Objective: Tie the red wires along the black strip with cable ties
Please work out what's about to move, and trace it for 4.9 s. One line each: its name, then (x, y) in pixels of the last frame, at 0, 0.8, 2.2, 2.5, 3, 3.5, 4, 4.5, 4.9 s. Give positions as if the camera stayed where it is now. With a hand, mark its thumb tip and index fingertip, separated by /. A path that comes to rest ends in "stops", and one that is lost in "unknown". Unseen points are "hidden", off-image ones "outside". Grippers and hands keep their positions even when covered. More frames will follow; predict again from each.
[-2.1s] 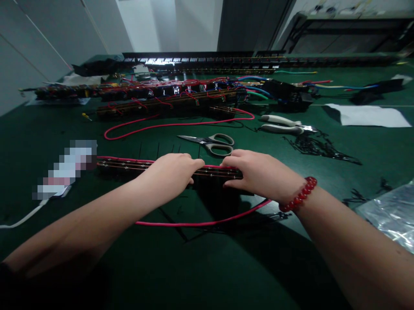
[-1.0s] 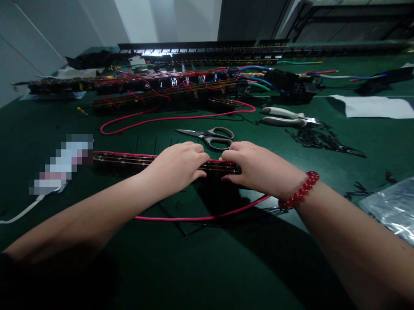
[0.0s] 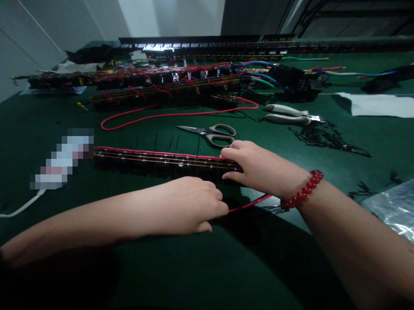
black cable tie: hidden hidden hidden hidden (217, 223) (228, 195) (213, 153) (214, 152) (217, 152)
left hand: (211, 227)/(215, 220) (213, 226)/(222, 219) (213, 218)/(220, 215) (214, 223)/(222, 218) (216, 222)/(215, 218) (229, 200)/(226, 203) (215, 146)/(215, 150) (215, 148)/(214, 150) (215, 151)/(214, 152)
right hand: (224, 175)/(223, 166) (225, 175)/(223, 165) (224, 175)/(223, 165) (225, 175)/(224, 165) (224, 175)/(224, 165) (225, 174)/(225, 166) (227, 173)/(224, 164) (214, 157)/(213, 158) (214, 157)/(215, 161)

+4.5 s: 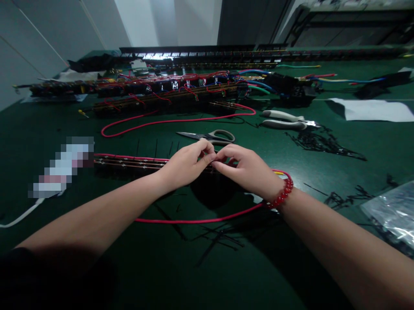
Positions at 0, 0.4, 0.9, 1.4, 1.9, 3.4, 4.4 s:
black cable tie: (214, 158) (217, 159) (223, 156) (220, 158) (222, 159) (219, 166) (218, 169)
left hand: (214, 154)/(214, 157) (214, 157)/(214, 158) (208, 154)/(211, 149) (215, 168)/(218, 153) (219, 177)/(221, 156) (218, 176)/(216, 163) (214, 175)/(217, 161)
right hand: (214, 163)/(213, 165) (214, 164)/(215, 167) (219, 153)/(223, 155) (219, 151)/(225, 152) (223, 148)/(230, 148) (220, 163)/(226, 166) (221, 171)/(224, 175)

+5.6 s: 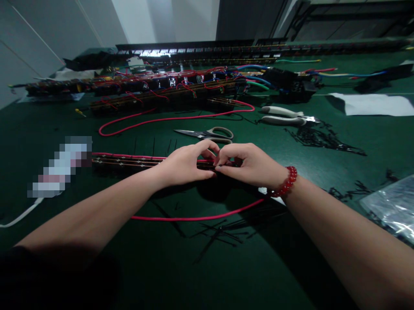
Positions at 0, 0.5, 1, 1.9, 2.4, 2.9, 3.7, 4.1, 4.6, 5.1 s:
black cable tie: (215, 165) (215, 163) (217, 157) stops
right hand: (217, 169)/(221, 170) (217, 168)/(219, 169) (218, 159)/(222, 160) (217, 156)/(223, 157) (216, 157)/(222, 158) stops

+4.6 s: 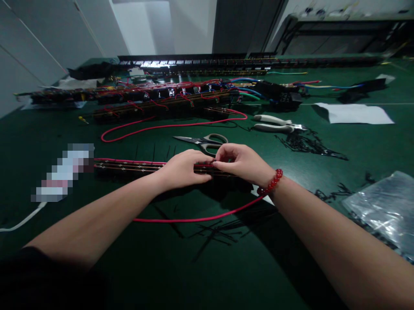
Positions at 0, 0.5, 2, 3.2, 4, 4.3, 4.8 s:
left hand: (209, 176)/(215, 164) (209, 176)/(215, 164) (210, 177)/(217, 156) (212, 170)/(215, 158) (209, 164)/(210, 164) stops

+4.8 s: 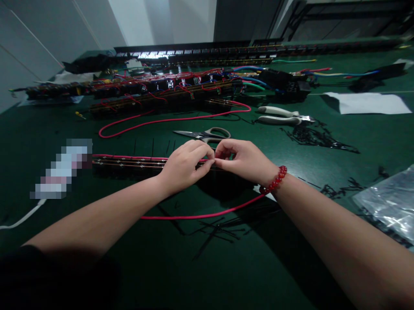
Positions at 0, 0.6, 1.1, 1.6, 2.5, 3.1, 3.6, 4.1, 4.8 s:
right hand: (214, 161)/(217, 160) (213, 162)/(216, 162) (212, 161)/(215, 162) (214, 162)/(214, 157) (217, 154)/(214, 157) (215, 155)/(215, 158) (216, 154)/(217, 158) (217, 151)/(219, 153) (215, 158)/(214, 158)

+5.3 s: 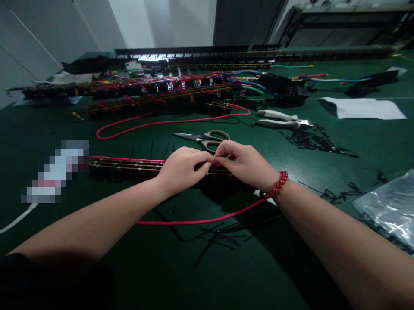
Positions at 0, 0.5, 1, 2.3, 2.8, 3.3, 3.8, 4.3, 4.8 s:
left hand: (209, 163)/(212, 164) (208, 164)/(212, 165) (208, 163)/(212, 164) (209, 163)/(213, 165) (211, 166)/(213, 165) (211, 179)/(212, 166) (211, 178)/(212, 166) (211, 178)/(211, 165) (207, 176)/(210, 166)

